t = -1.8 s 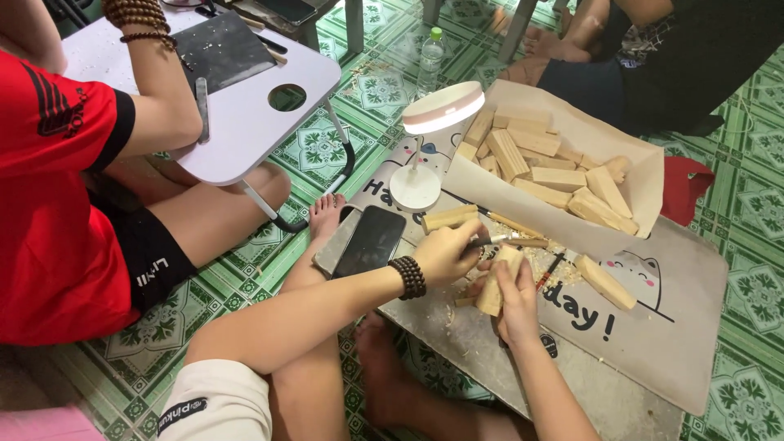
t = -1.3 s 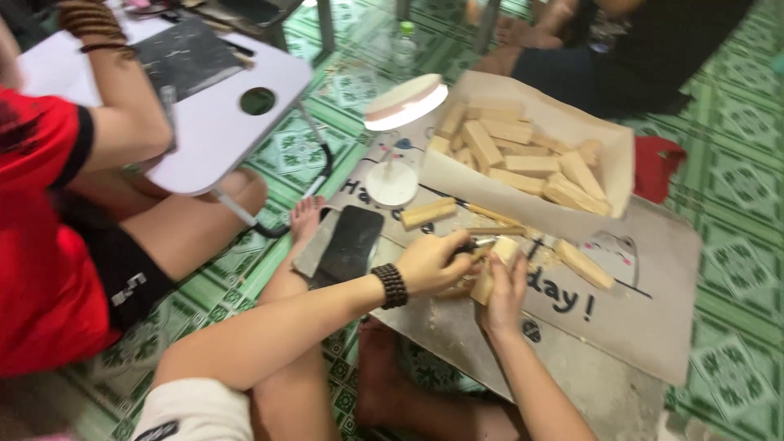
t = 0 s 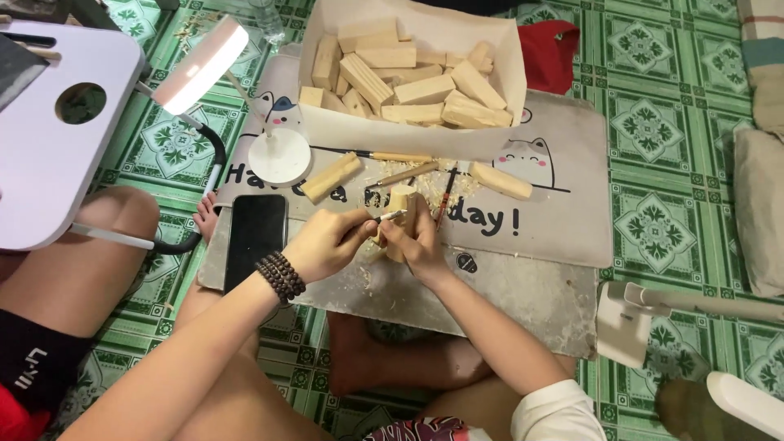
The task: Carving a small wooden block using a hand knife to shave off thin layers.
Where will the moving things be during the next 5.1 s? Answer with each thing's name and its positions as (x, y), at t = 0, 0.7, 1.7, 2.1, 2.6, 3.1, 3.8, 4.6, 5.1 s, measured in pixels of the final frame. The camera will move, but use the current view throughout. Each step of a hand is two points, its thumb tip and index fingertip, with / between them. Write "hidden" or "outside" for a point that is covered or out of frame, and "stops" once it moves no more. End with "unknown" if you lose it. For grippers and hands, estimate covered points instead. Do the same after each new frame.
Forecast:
right hand: (385, 220)/(391, 203) (388, 211)/(388, 198) (386, 218)/(394, 192) (396, 211)/(394, 202) (393, 211)/(398, 197) (393, 210)/(398, 193) (392, 206)/(394, 200) (388, 204)/(401, 196) (392, 210)/(395, 196)

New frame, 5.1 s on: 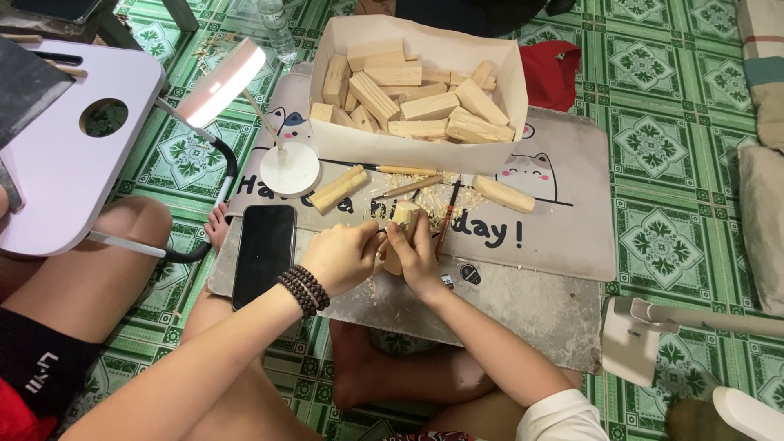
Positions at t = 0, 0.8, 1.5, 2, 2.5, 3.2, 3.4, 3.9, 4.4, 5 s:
right hand: (395, 223)/(399, 209) (401, 220)/(404, 226) (389, 229)/(397, 215) (392, 227)/(402, 235) (397, 221)/(401, 229) (390, 221)/(398, 205) (383, 226)/(393, 206) (390, 231)/(399, 210) (391, 226)/(400, 220) (394, 214)/(398, 228)

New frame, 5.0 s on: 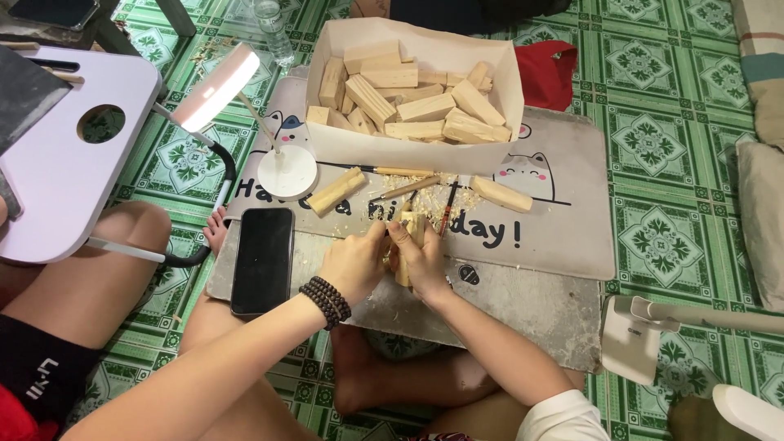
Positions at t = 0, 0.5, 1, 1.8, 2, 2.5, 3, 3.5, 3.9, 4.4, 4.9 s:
dark-handled carving knife: (387, 232) (377, 232) (370, 242) (380, 232) (376, 237) (372, 240) (375, 236) (369, 243) (374, 238) stops
left hand: (385, 245)/(377, 245) (380, 241)/(371, 247) (368, 247)/(361, 256) (382, 242)/(373, 249) (375, 243)/(368, 251) (371, 246)/(365, 251) (373, 245)/(372, 247) (367, 249)/(360, 255) (371, 247)/(371, 249) stops
right hand: (391, 218)/(396, 232) (382, 227)/(392, 217) (376, 237)/(389, 219) (385, 223)/(389, 222) (381, 228)/(389, 217) (380, 232)/(388, 226) (381, 227)/(387, 226) (376, 236)/(384, 227) (379, 231)/(388, 230) (386, 225)/(390, 225) (380, 230)/(388, 229)

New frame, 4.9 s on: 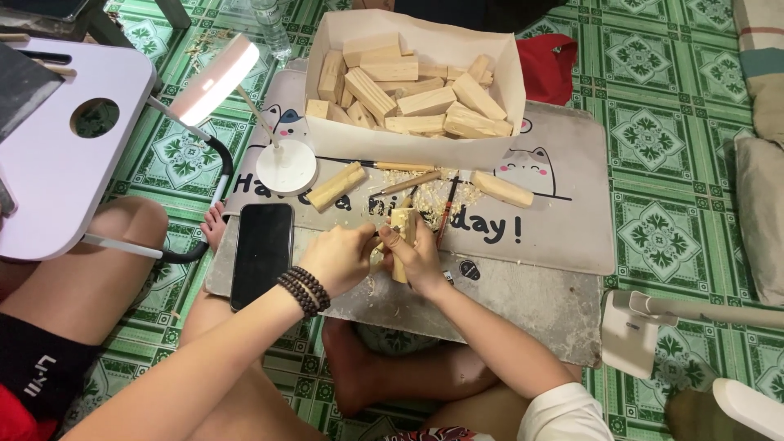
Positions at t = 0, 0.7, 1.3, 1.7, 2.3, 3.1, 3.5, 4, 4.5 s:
right hand: (382, 224)/(389, 223) (391, 215)/(392, 218) (391, 217)/(391, 221) (394, 212)/(389, 219) (392, 219)/(394, 206) (395, 219)/(395, 203) (392, 221)/(391, 206) (389, 218)/(387, 204) (393, 217)/(391, 199)

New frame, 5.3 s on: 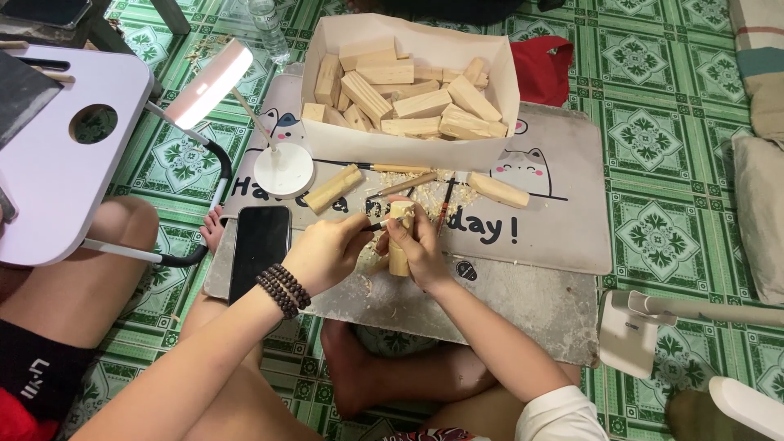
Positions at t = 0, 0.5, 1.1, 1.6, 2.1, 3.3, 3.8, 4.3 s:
left hand: (368, 237)/(369, 234) (373, 240)/(364, 246) (378, 238)/(368, 244) (375, 229)/(359, 244) (378, 233)/(368, 248) (381, 233)/(371, 250) (386, 234)/(376, 245) (382, 227)/(377, 232)
right hand: (391, 220)/(390, 198) (385, 223)/(388, 212) (389, 221)/(390, 228) (391, 219)/(389, 201) (385, 224)/(390, 201) (391, 216)/(391, 208) (398, 215)/(400, 229) (399, 211)/(404, 202)

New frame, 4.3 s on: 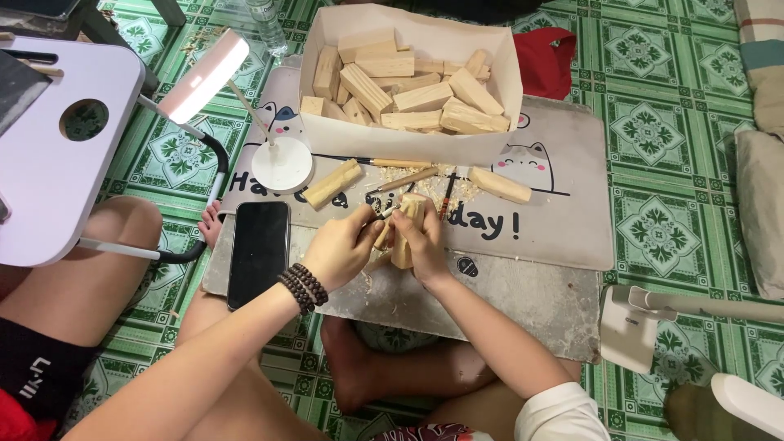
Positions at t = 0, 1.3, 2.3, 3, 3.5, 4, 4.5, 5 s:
left hand: (380, 225)/(374, 230) (382, 224)/(369, 233) (367, 230)/(353, 244) (379, 233)/(366, 240) (386, 230)/(374, 236) stops
right hand: (397, 209)/(402, 199) (390, 216)/(391, 217) (378, 228)/(382, 203) (386, 213)/(393, 219) (392, 207)/(397, 215) (388, 210)/(391, 208) (386, 213)/(389, 209) (388, 214)/(398, 213)

